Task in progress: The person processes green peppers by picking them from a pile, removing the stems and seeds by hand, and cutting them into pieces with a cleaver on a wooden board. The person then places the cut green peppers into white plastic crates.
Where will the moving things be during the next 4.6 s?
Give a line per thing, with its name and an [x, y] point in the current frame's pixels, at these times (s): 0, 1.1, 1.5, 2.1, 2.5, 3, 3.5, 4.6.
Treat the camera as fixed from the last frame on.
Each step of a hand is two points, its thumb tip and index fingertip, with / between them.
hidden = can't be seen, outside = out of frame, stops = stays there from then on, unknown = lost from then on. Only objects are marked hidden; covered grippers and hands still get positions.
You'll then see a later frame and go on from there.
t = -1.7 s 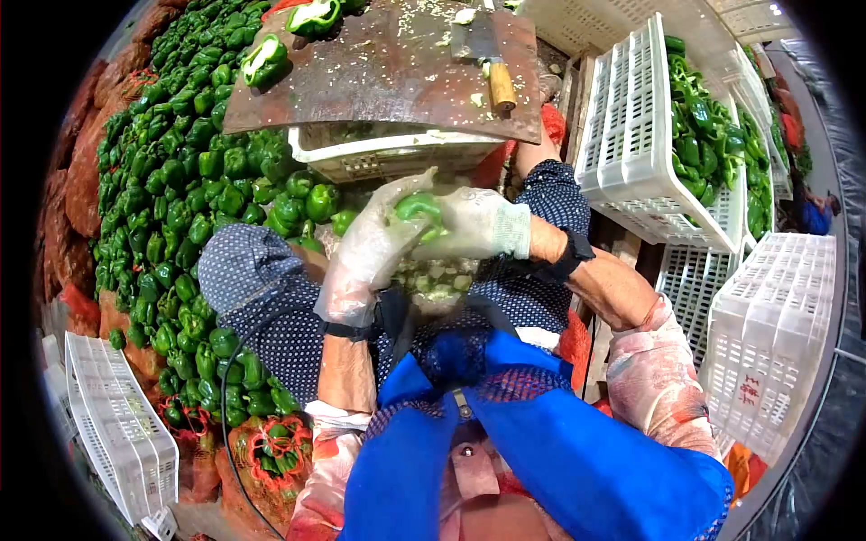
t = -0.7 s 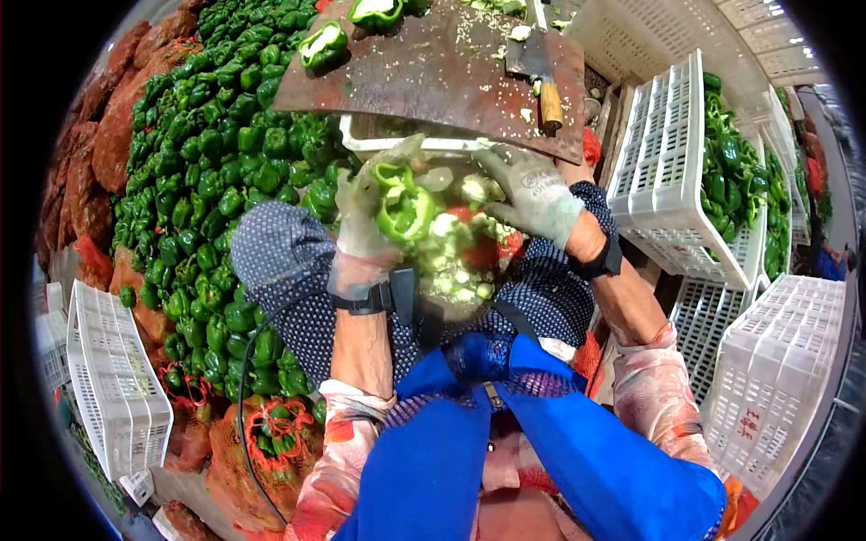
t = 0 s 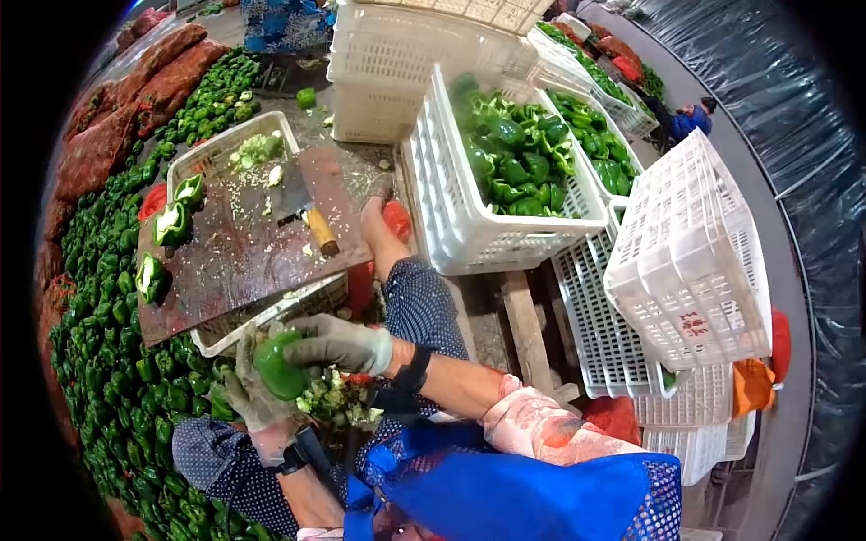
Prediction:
green pepper half: [152, 279] [152, 279] [152, 279] [152, 279] [175, 287] [246, 379] [293, 382] [260, 382]
left hand: [225, 369]/[244, 330] [261, 331]/[271, 319] [279, 315]/[290, 306] [220, 354]/[239, 334] [195, 355]/[209, 336] [216, 371]/[233, 340] [271, 371]/[283, 334] [213, 388]/[246, 336]
right hand: [285, 351]/[272, 349] [527, 122]/[546, 117] [497, 212]/[503, 201] [160, 258]/[160, 228] [180, 302]/[173, 275] [263, 409]/[247, 371] [295, 406]/[285, 379] [271, 353]/[268, 342]

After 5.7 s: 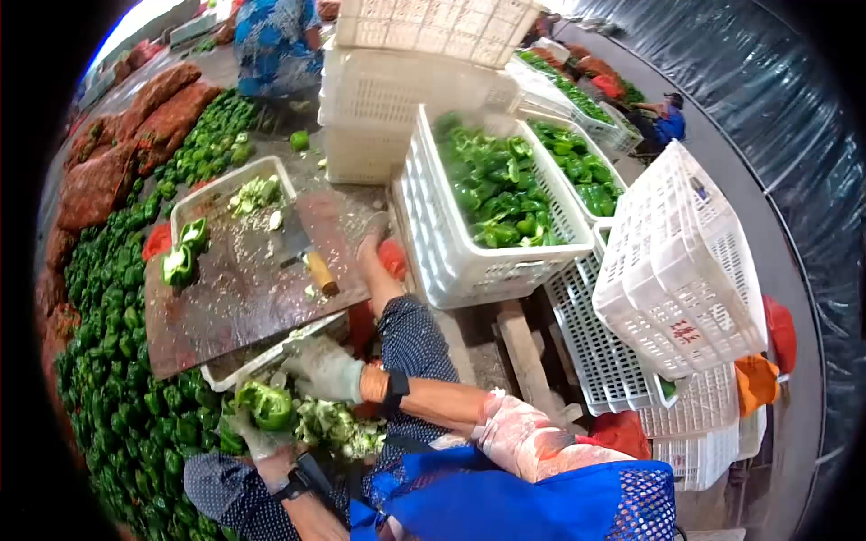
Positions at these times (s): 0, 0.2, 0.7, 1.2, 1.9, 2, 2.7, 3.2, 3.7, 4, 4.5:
green pepper half: [267, 404] [272, 393] [352, 262] hidden hidden hidden hidden hidden hidden hidden hidden
green pepper half: [180, 266] [180, 266] [180, 266] [180, 266] [249, 382] [262, 399] [292, 393] [299, 401] [298, 400] [306, 406] [279, 413]
left hand: [232, 403]/[249, 373] [242, 406]/[255, 372] [241, 405]/[263, 365] [235, 381]/[257, 360] [214, 406]/[237, 373] [225, 405]/[238, 375] [254, 397]/[256, 364] [273, 399]/[280, 371] [293, 400]/[286, 372] [296, 403]/[291, 376] [234, 407]/[257, 379]
right hand: [299, 387]/[284, 359] [299, 420]/[281, 390] [378, 281]/[365, 270] [212, 251]/[218, 246] [257, 401]/[212, 373] [271, 426]/[224, 394] [290, 415]/[276, 386] [285, 422]/[276, 404] [297, 430]/[290, 400] [306, 434]/[288, 406] [316, 392]/[299, 368]

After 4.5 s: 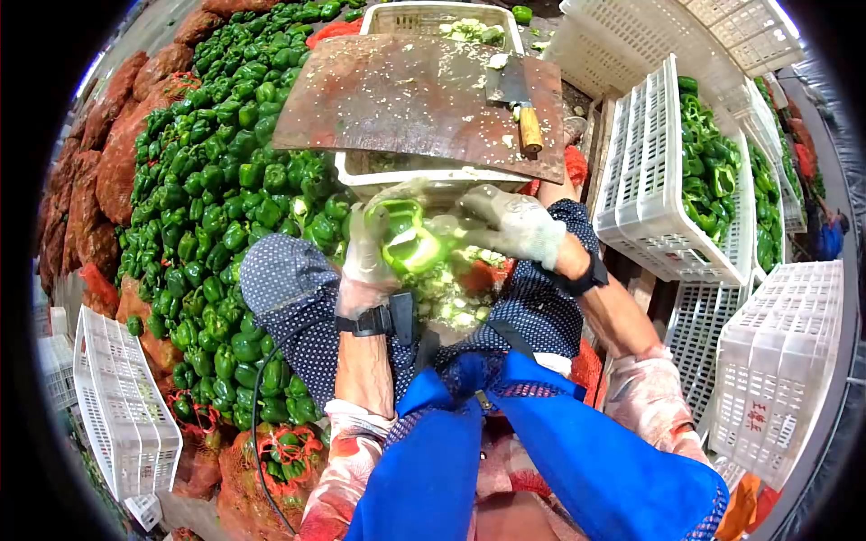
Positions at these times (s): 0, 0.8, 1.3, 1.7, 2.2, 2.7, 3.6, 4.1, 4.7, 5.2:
green pepper half: [405, 237] [576, 148] hidden hidden hidden hidden hidden hidden hidden hidden
green pepper half: [299, 210] [299, 210] [299, 210] [299, 210] [290, 202] [240, 161] [416, 249] [441, 295] [443, 305] [404, 293]
left hand: [377, 202]/[415, 189] [382, 197]/[419, 188] [151, 240]/[180, 201] [160, 265]/[171, 259] [305, 207]/[302, 210] [247, 207]/[244, 176] [436, 280]/[396, 205] [440, 293]/[437, 217] [453, 282]/[451, 238] [388, 264]/[413, 223]
right hand: [469, 238]/[463, 204] [610, 159]/[590, 155] [425, 205]/[422, 196] [363, 180]/[362, 170] [365, 161]/[365, 154] [286, 175]/[289, 170] [463, 257]/[432, 231] [460, 307]/[436, 257] [455, 319]/[435, 287] [457, 281]/[453, 236]

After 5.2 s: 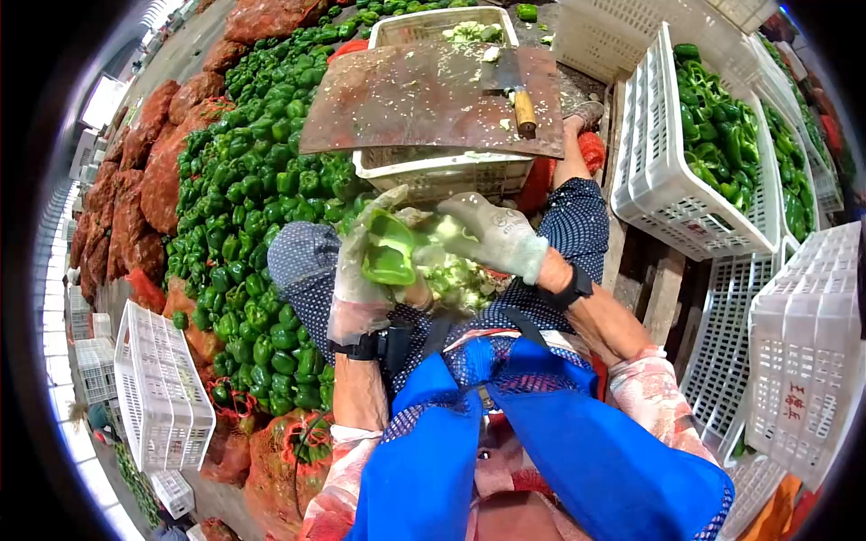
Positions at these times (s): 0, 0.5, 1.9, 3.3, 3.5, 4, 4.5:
green pepper half: [388, 249] [433, 223] hidden hidden hidden hidden hidden
cleaver with wooden handle: [510, 84] [510, 84] [510, 84] [505, 82] [491, 83] [426, 74] [413, 101]
green bell pepper: hidden hidden hidden [410, 111] [412, 110] [419, 106] [425, 103]
left hand: [368, 221]/[399, 192] [394, 220]/[427, 191] [386, 216]/[387, 206] [389, 95]/[392, 79] [382, 96]/[384, 83] [389, 99]/[386, 86] [390, 87]/[381, 84]
right hand: [448, 246]/[445, 207] [462, 244]/[434, 216] [407, 153]/[406, 151] [506, 93]/[531, 96] [496, 99]/[514, 96] [453, 105]/[458, 78] [433, 123]/[432, 100]

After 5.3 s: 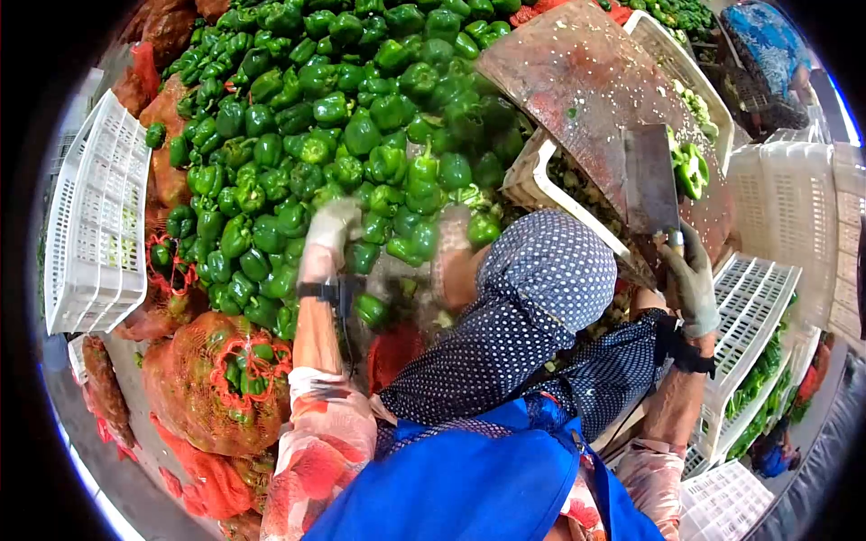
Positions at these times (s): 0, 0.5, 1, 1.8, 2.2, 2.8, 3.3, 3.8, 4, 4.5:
cleaver with wooden handle: [654, 187] [674, 214] [676, 211] [708, 206] [758, 160] [632, 188] [658, 191] [662, 192] [664, 192] [694, 189]
green bell pepper: hidden hidden [465, 167] [648, 148] [644, 126] stops
green pepper half: hidden hidden hidden hidden hidden hidden [439, 238] [626, 143] [681, 141] [681, 141]
left hand: [357, 210]/[359, 204] [440, 235]/[432, 215] [474, 172]/[464, 153] [645, 185]/[655, 113] [590, 141]/[575, 73] [391, 249]/[389, 238] [451, 245]/[445, 239] [597, 167]/[641, 136] [494, 129]/[497, 90] [425, 158]/[418, 150]
right hand: [663, 248]/[669, 224] [676, 270]/[680, 249] [671, 271]/[677, 251] [679, 282]/[697, 244] [719, 263]/[749, 219] [656, 268]/[659, 232] [669, 250]/[673, 228] [665, 249]/[669, 229] [668, 248]/[671, 223] [675, 263]/[690, 236]

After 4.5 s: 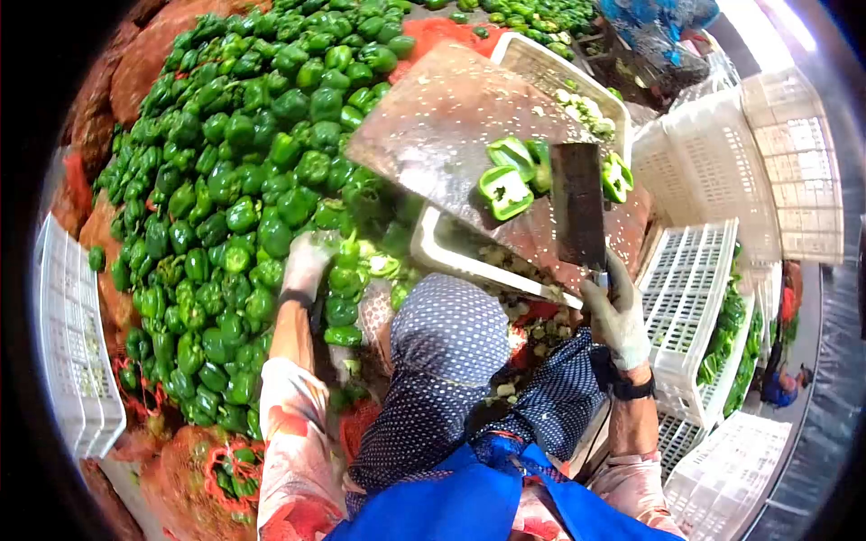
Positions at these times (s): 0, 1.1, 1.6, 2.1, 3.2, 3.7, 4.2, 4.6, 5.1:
cleaver with wooden handle: [579, 210] [522, 181] [500, 162] [498, 159] [519, 153] [542, 166] [490, 166] [506, 155] [528, 195]
green bell pepper: [325, 241] [456, 141] [459, 140] [527, 127] [527, 127] [527, 127] [527, 127] hidden hidden
green bell pepper: hidden hidden hidden hidden [325, 169] [480, 148] [470, 145] [475, 155] [494, 122]
left hand: [334, 245]/[327, 238] [452, 145]/[451, 118] [446, 143]/[441, 138] [310, 227]/[313, 223] [317, 166]/[333, 137] [476, 144]/[469, 120] [456, 135]/[445, 123] [469, 153]/[456, 147] [232, 320]/[229, 313]
right hand: [580, 286]/[592, 253] [540, 261]/[545, 219] [520, 222]/[524, 189] [522, 207]/[524, 181] [528, 209]/[539, 180] [560, 249]/[565, 207] [519, 214]/[518, 180] [541, 233]/[537, 203] [547, 249]/[548, 223]

